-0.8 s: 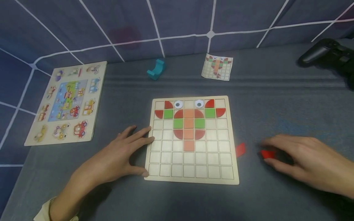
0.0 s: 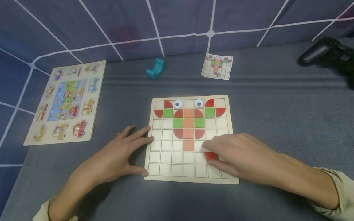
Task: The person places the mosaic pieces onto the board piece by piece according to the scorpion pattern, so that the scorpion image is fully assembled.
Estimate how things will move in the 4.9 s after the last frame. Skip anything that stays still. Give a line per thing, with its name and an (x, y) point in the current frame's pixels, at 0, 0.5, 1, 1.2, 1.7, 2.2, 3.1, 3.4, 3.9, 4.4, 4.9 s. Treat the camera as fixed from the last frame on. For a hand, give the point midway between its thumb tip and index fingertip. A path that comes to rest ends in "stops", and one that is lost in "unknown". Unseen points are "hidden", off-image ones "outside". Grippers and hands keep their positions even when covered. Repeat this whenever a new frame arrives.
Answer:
red quarter-circle mosaic piece: (211, 157) (190, 157) stops
red triangle mosaic piece: (242, 146) (242, 146) (242, 146) (242, 146) (242, 146) (242, 146) (242, 150) (242, 148) (242, 146) (213, 156) hidden
right hand: (208, 161) (193, 159) (189, 163) (191, 163) (187, 163) (191, 163) (238, 155) (240, 152) (240, 149) (210, 158) (196, 164)

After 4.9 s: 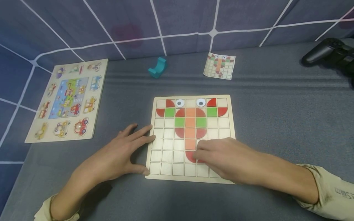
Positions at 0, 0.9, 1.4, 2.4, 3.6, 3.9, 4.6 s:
red triangle mosaic piece: hidden hidden hidden (241, 152) (243, 146) (243, 147) (214, 167)
right hand: (197, 164) (197, 165) (214, 158) (232, 154) (237, 147) (238, 149) (208, 170)

